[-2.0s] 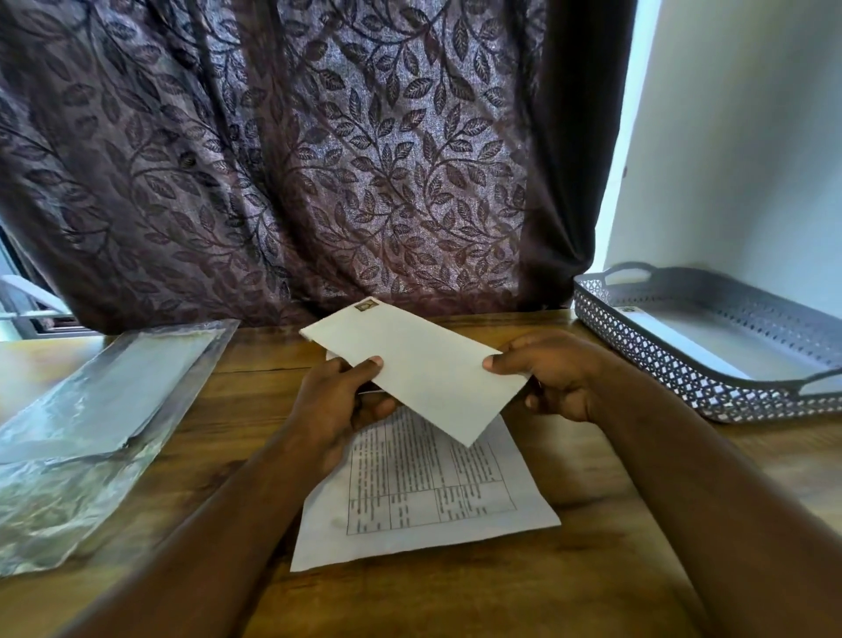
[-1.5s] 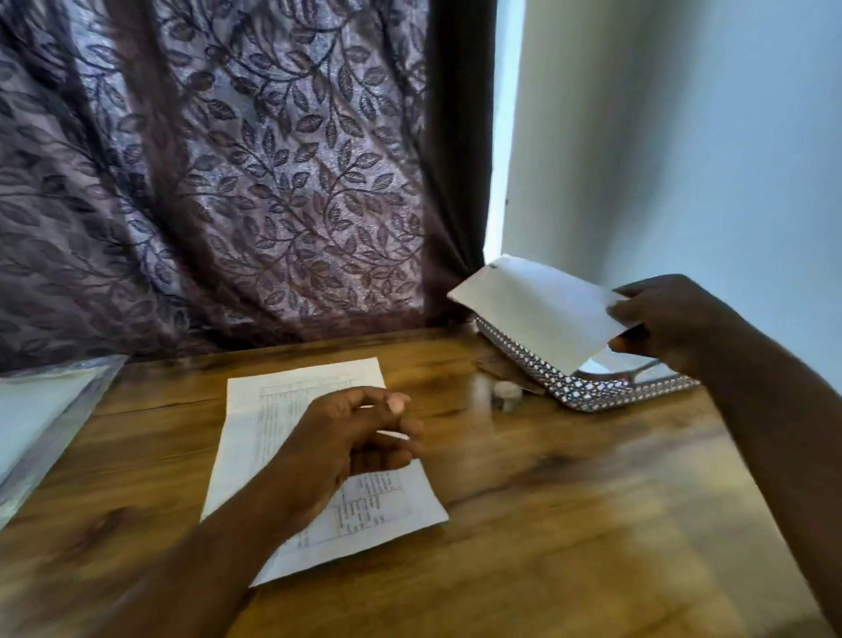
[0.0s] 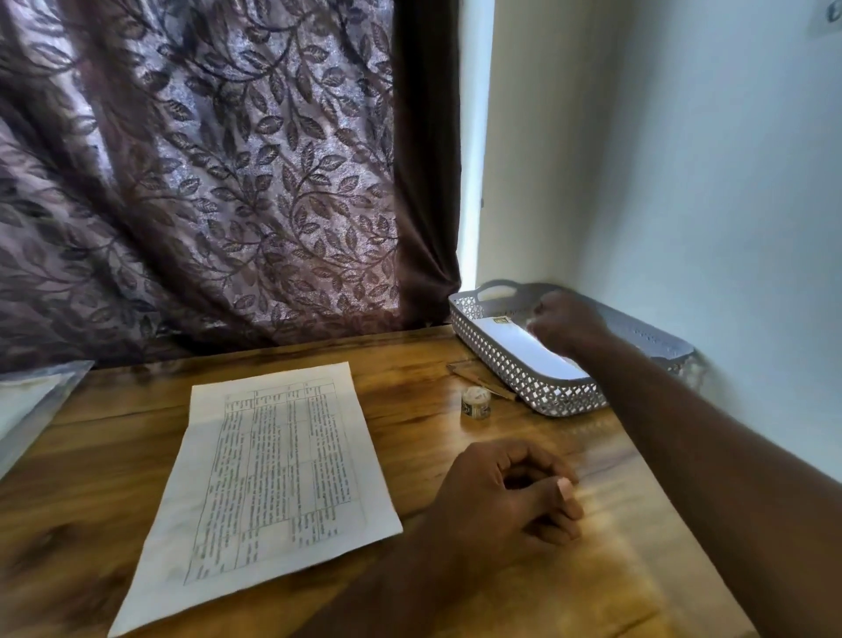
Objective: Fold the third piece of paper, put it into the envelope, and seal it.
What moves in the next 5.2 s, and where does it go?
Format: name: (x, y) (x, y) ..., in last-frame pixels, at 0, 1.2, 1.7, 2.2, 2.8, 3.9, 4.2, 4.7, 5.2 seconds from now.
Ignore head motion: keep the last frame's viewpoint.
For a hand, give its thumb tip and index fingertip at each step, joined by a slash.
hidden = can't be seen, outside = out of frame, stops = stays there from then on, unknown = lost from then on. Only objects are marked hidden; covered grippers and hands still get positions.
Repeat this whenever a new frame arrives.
white envelope with stamp: (529, 347) (512, 355) stops
printed sheet of paper: (270, 467) (262, 478) (263, 495) (269, 520) (274, 526) (206, 526) (247, 499) (265, 486) (264, 473)
left hand: (568, 481)/(570, 480) (187, 423)/(187, 416) (180, 421)/(188, 410) (201, 433)/(202, 421) (241, 416)/(248, 418) (234, 415)/(245, 416) (184, 407)/(195, 414) (183, 403)/(194, 402) (190, 425)/(203, 401)
right hand: (539, 325)/(540, 335) (306, 432)/(325, 402) (343, 391)/(336, 389) (338, 399)/(333, 396) (268, 413)/(266, 405) (305, 405)/(302, 408) (342, 390)/(341, 392) (342, 397)/(334, 386) (354, 397)/(344, 385)

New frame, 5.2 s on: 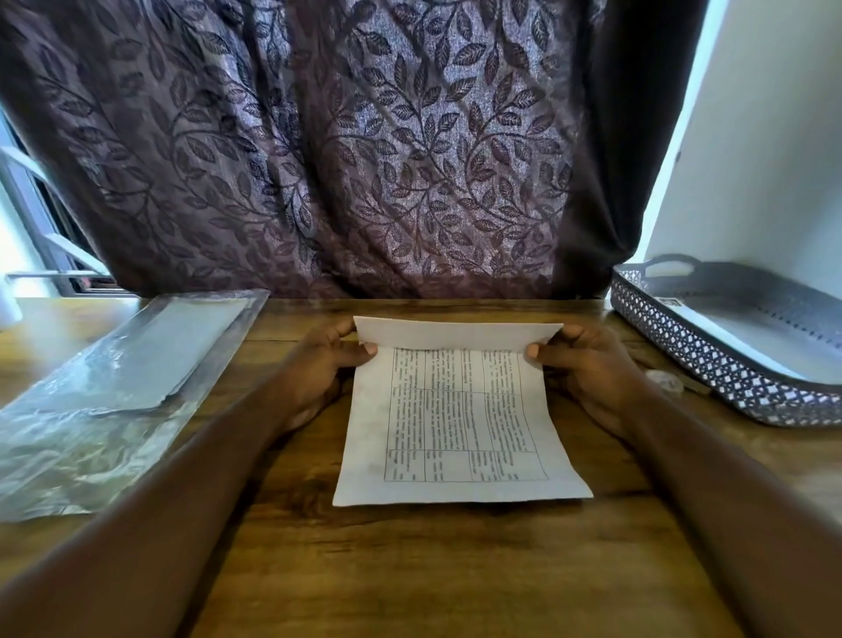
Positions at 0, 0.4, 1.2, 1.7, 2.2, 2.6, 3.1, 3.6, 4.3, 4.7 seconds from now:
printed sheet of paper: (457, 408) (465, 424) (482, 435) (446, 413) (409, 421) (442, 400) (453, 385) (458, 362) (454, 389) (481, 413)
left hand: (376, 349)/(387, 329) (384, 353)/(387, 352) (427, 362)/(436, 361) (391, 352)/(394, 354) (424, 348)/(427, 355) (369, 337)/(374, 346) (368, 325)/(369, 330) (378, 342)/(386, 323) (390, 354)/(395, 340) (437, 356)/(445, 356)
right hand: (530, 352)/(518, 338) (537, 348)/(515, 354) (458, 356)/(459, 367) (517, 352)/(511, 360) (475, 357)/(476, 358) (517, 347)/(517, 346) (515, 360)/(511, 339) (534, 337)/(525, 324) (515, 351)/(515, 340) (453, 360)/(449, 363)

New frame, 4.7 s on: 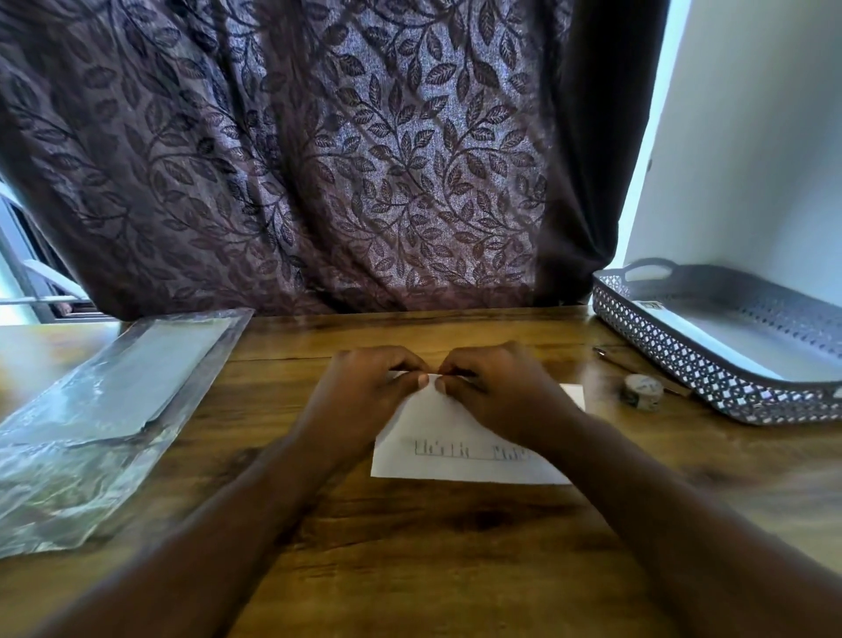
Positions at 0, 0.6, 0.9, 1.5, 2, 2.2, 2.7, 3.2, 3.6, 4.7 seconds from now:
printed sheet of paper: (467, 429) (431, 413) (427, 411) (398, 412) (433, 398) (434, 400) (423, 339) (437, 349) (462, 329) (442, 333)
left hand: (421, 373)/(429, 373) (372, 371)/(381, 371) (369, 368)/(374, 370) (409, 376)/(411, 379) (362, 360)/(369, 367) (365, 360)/(367, 365) (357, 351)/(363, 339) (368, 333)/(384, 337) (407, 355)/(407, 336) (374, 328)/(382, 325)
right hand: (437, 376)/(433, 380) (496, 374)/(497, 383) (501, 366)/(500, 369) (467, 364)/(470, 366) (508, 354)/(512, 357) (508, 351)/(510, 354) (502, 375)/(493, 344) (503, 347)/(496, 338) (494, 333)/(476, 324) (515, 336)/(500, 346)

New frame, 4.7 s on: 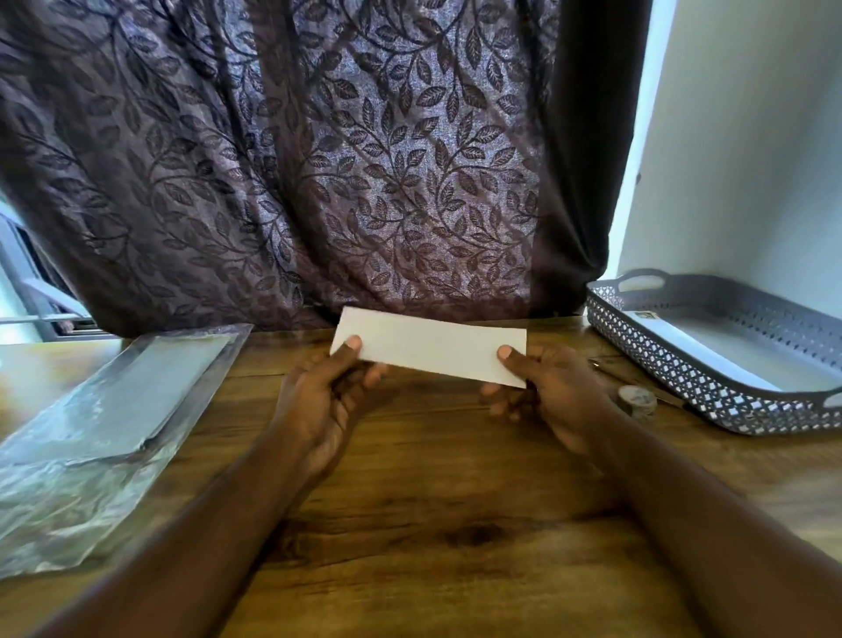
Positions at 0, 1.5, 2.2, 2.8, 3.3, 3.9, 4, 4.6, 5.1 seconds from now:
printed sheet of paper: (432, 346) (415, 409) (462, 394) stops
white envelope with yellow flap strip: (129, 392) (129, 392) (129, 392) (129, 392) (104, 386) (24, 411) outside (199, 300) (297, 414)
left hand: (362, 343)/(371, 340) (350, 410)/(338, 393) (134, 449)/(132, 419) outside outside outside outside outside (263, 423)/(282, 402)
right hand: (502, 348)/(488, 358) (476, 398)/(483, 371) (295, 476)/(282, 438) outside/(26, 509) (16, 459)/(50, 435) outside outside (125, 145)/(148, 126) (116, 604)/(180, 522)

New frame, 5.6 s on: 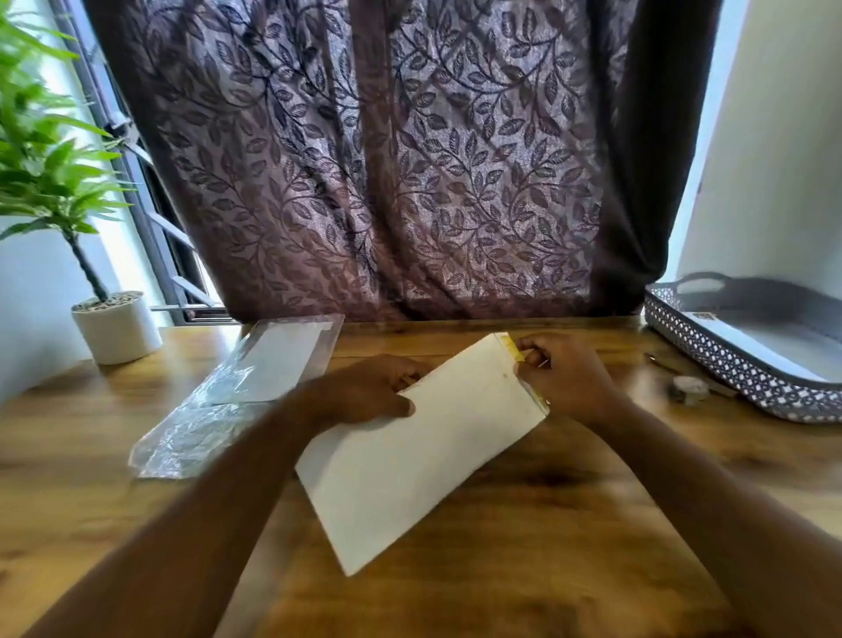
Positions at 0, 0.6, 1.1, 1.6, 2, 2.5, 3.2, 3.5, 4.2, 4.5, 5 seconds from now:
white envelope with yellow flap strip: (418, 445) (429, 421) (426, 432) (433, 448) (435, 465) (425, 458) (431, 470) (432, 482) (407, 434) (410, 425) (428, 383)
left hand: (416, 408)/(443, 390) (433, 351)/(429, 370) (459, 362)/(458, 375) (472, 372)/(474, 379) (486, 384)/(485, 380) (474, 376)/(475, 379) (474, 379)/(482, 379) (482, 391)/(490, 386) (471, 362)/(471, 368) (482, 355)/(481, 362) (505, 434)/(496, 334)
right hand: (517, 367)/(515, 352) (532, 393)/(522, 353) (514, 393)/(509, 355) (519, 374)/(534, 347) (528, 368)/(536, 344) (531, 401)/(527, 368) (529, 382)/(538, 348) (521, 369)/(526, 379) (504, 384)/(491, 389) (500, 384)/(482, 386) (529, 352)/(500, 353)

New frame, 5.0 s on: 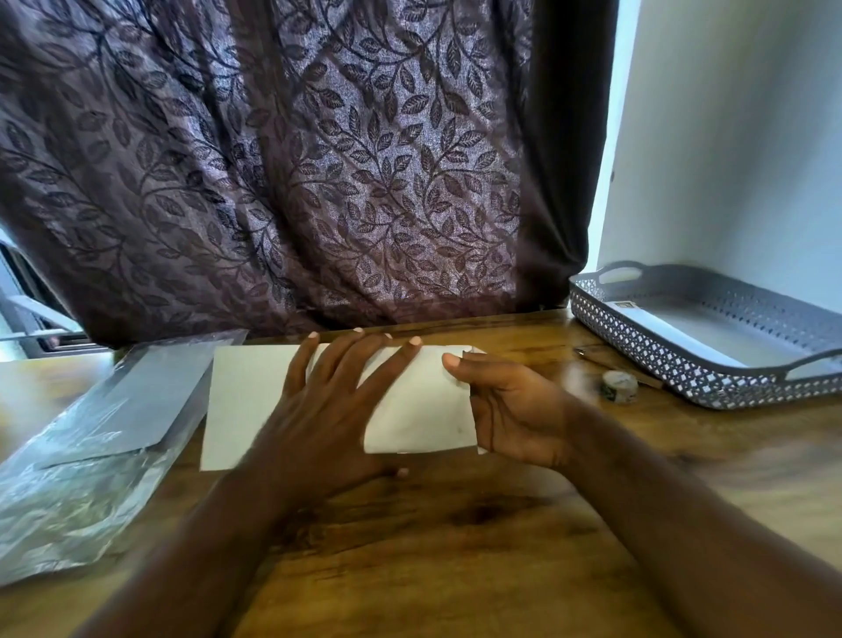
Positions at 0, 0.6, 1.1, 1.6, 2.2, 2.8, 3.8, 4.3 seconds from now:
printed sheet of paper: (444, 403) (435, 405) (444, 400) (489, 289) (466, 322) hidden hidden hidden
white envelope with yellow flap strip: (342, 404) (322, 389) (317, 388) (310, 380) (302, 381) (335, 390) (336, 400) (398, 453)
left hand: (420, 468)/(404, 345) (382, 427)/(351, 320) (384, 427)/(343, 318) (379, 415)/(326, 311) (375, 415)/(323, 312) (408, 426)/(365, 322) (418, 435)/(360, 319) (402, 394)/(378, 369)
right hand: (440, 365)/(410, 367) (478, 376)/(475, 369) (465, 417)/(476, 378) (555, 299)/(556, 290) (541, 295)/(534, 290) (445, 354)/(439, 355) (452, 335)/(470, 325) (470, 358)/(480, 342)

